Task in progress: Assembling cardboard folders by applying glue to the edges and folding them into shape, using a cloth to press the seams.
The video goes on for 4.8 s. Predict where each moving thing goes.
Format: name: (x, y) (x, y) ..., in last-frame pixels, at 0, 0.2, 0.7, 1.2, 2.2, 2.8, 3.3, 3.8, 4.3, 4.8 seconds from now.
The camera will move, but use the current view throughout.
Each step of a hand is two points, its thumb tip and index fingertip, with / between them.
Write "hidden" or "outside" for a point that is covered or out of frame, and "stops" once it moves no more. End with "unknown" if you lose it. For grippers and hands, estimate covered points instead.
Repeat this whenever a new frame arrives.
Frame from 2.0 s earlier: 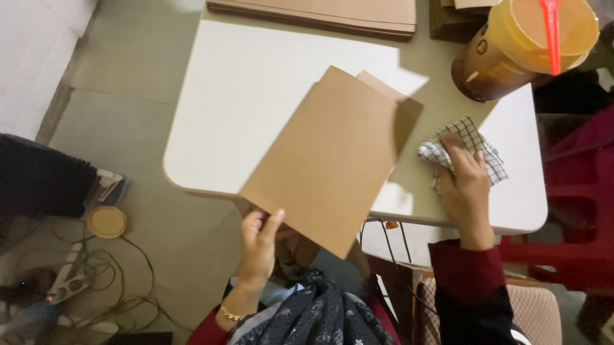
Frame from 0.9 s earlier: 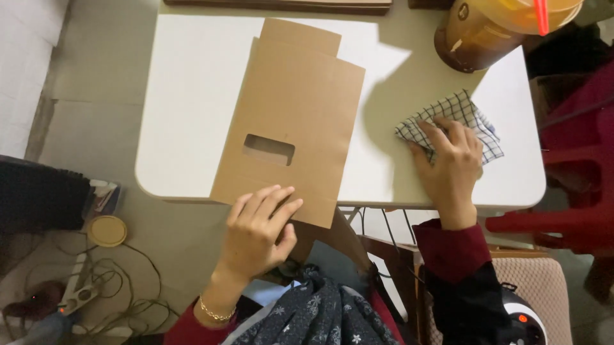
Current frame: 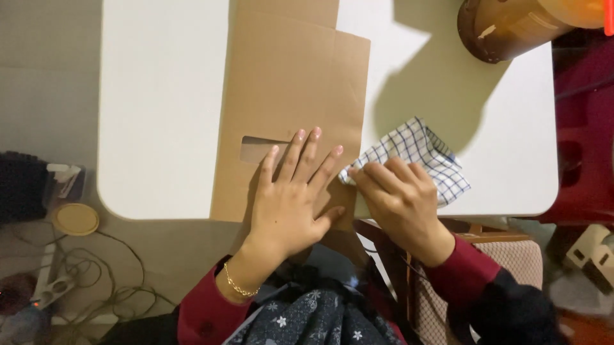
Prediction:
brown cardboard folder: (293, 117) (292, 115) (296, 117) (293, 114) (292, 116) (292, 119) (292, 118) (295, 116) (290, 115) (277, 96)
checkered cloth: (414, 163) (411, 139) (416, 85) (421, 52) (423, 157) (424, 195) (433, 111) (437, 55) (455, 77) (428, 132)
left hand: (342, 212)/(340, 148) (342, 211)/(336, 146) (338, 206)/(332, 142) (340, 205)/(334, 144) (325, 192)/(341, 147) (325, 197)/(344, 151) (327, 196)/(345, 151) (347, 214)/(351, 156) (331, 229)/(349, 179) (341, 193)/(343, 147)
right hand: (359, 182)/(357, 179) (356, 149)/(358, 147) (360, 83)/(364, 82) (370, 35)/(369, 36) (362, 176)/(361, 176) (373, 218)/(361, 214) (378, 110)/(371, 116) (380, 36)/(376, 29) (392, 62)/(392, 52) (369, 150)/(365, 142)

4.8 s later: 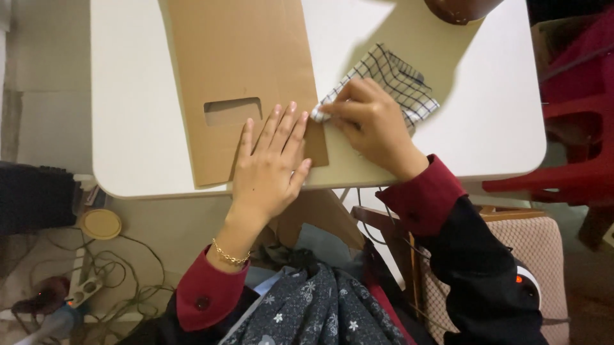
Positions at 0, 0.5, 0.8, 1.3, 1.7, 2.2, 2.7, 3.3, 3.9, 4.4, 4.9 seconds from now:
brown cardboard folder: (248, 77) (248, 82) (253, 97) (267, 160) (280, 172) (264, 132) (324, 123) (314, 109) (309, 104) (307, 108) (304, 113)
checkered cloth: (386, 91) (386, 130) (437, 110) (454, 111) (456, 117) (452, 126) (444, 120) (296, 146) (273, 137) (296, 89) (298, 52)
left hand: (309, 160)/(306, 114) (313, 162)/(304, 114) (311, 198)/(308, 139) (205, 310)/(200, 269) (133, 260)/(140, 246) (184, 196)/(152, 179) (233, 214)/(243, 208) (249, 204)/(255, 218) (242, 198)/(250, 218) (238, 197)/(250, 222) (233, 196)/(246, 221)
right hand: (333, 116)/(327, 108) (344, 171)/(338, 170) (383, 120)/(378, 110) (394, 101)/(397, 94) (417, 105)/(412, 113) (403, 111)/(416, 88) (423, 100)/(432, 91) (265, 192)/(242, 182) (236, 189)/(222, 184) (257, 112)/(237, 108) (259, 62)/(247, 63)

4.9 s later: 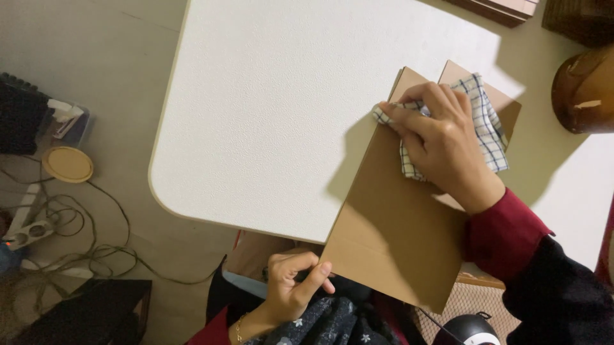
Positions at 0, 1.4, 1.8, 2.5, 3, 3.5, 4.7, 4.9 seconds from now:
brown cardboard folder: (420, 184) (426, 212) (430, 199) (420, 190) (419, 201) (419, 199) (424, 204) (425, 202)
checkered cloth: (451, 127) (540, 193) (575, 188) stops
left hand: (328, 262)/(330, 289) (341, 296)/(347, 314) (385, 318)/(390, 326) (338, 201)/(342, 188) (348, 116)/(357, 108) (347, 114)/(355, 112) (362, 117)/(364, 117) (360, 117)/(362, 119)
right hand: (399, 116)/(383, 112) (557, 208)/(556, 191) (555, 217)/(571, 180) (372, 94)/(371, 96) (370, 109)/(370, 102) (363, 109)/(363, 110) (367, 110)/(372, 112) (365, 112)/(372, 114)

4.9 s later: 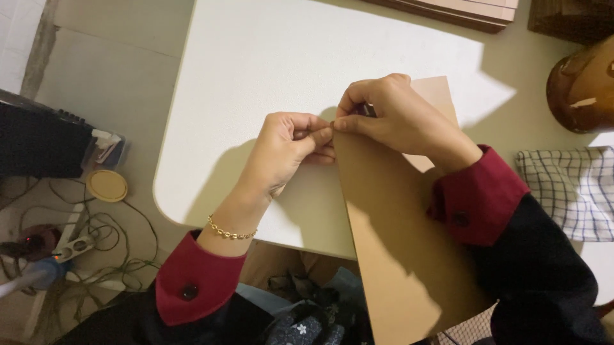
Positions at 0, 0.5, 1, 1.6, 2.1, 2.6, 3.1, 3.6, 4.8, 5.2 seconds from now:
brown cardboard folder: (413, 211) (416, 211) (416, 201) (392, 142) (404, 168) (403, 170) (391, 171) (391, 173) (359, 191) (338, 170)
checkered cloth: (574, 194) (574, 194) (574, 194) (574, 194) (574, 194) (574, 194) (574, 194) (574, 194) (580, 195) (492, 218)
left hand: (335, 130)/(339, 132) (340, 127)/(342, 133) (346, 136)/(340, 141) (283, 144)/(262, 121) (319, 233)/(317, 231) (318, 231)/(327, 223) (449, 276)/(459, 234) (415, 282)/(403, 232) (398, 272)/(415, 221) (425, 254)/(411, 193)
right hand: (337, 126)/(344, 127) (340, 126)/(341, 126) (330, 125)/(352, 131) (389, 269)/(384, 203) (296, 290)/(328, 235) (374, 282)/(436, 235) (444, 279)/(473, 238) (443, 274)/(469, 238) (570, 255)/(583, 208) (443, 253)/(450, 221)

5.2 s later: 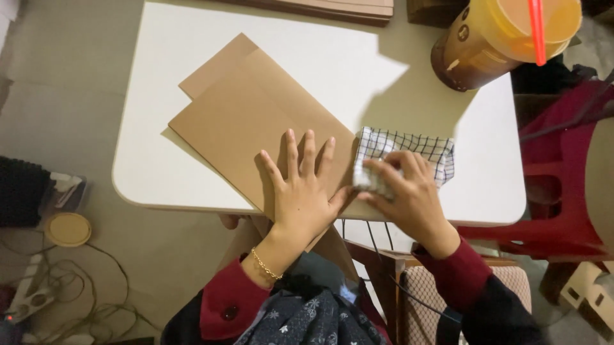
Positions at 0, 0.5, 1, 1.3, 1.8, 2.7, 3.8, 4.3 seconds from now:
brown cardboard folder: (271, 132) (267, 132) (268, 142) (269, 141) (270, 138) (275, 144) (325, 154) (327, 143)
checkered cloth: (405, 160) (398, 147) (393, 154) (375, 116) (352, 68) (376, 114) (473, 160) (473, 160)
left hand: (353, 191)/(333, 143) (348, 192)/(329, 139) (324, 219)/(323, 162) (323, 218)/(321, 159) (323, 209)/(319, 154) (321, 190)/(311, 146) (337, 211)/(346, 164) (325, 194)/(328, 171)
right hand: (370, 190)/(368, 162) (353, 153)/(351, 146) (350, 178)/(351, 175) (329, 136)/(332, 134) (298, 76)/(301, 77) (332, 139)/(333, 141) (387, 190)/(382, 165) (286, 108)/(273, 79)

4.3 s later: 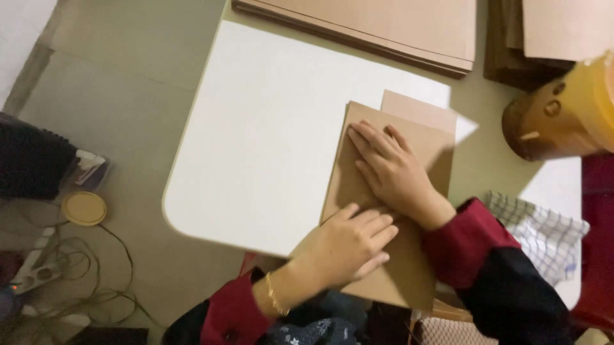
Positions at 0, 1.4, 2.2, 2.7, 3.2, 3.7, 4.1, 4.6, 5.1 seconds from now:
brown cardboard folder: (389, 196) (383, 185) (383, 190) (390, 199) (411, 223) (327, 181) outside outside outside
checkered cloth: (532, 235) (512, 230) (415, 169) (424, 122) (513, 209) (500, 190) (497, 196) stops
left hand: (385, 257)/(391, 233) (319, 287)/(311, 242) (316, 239)/(322, 238) (290, 262)/(328, 242) (282, 306)/(301, 289) (231, 206)/(232, 195) outside outside outside
right hand: (358, 159)/(350, 128) (477, 245)/(482, 220) (329, 153)/(337, 159) (358, 87)/(360, 95) outside/(613, 257) (561, 247)/(580, 231) outside outside outside

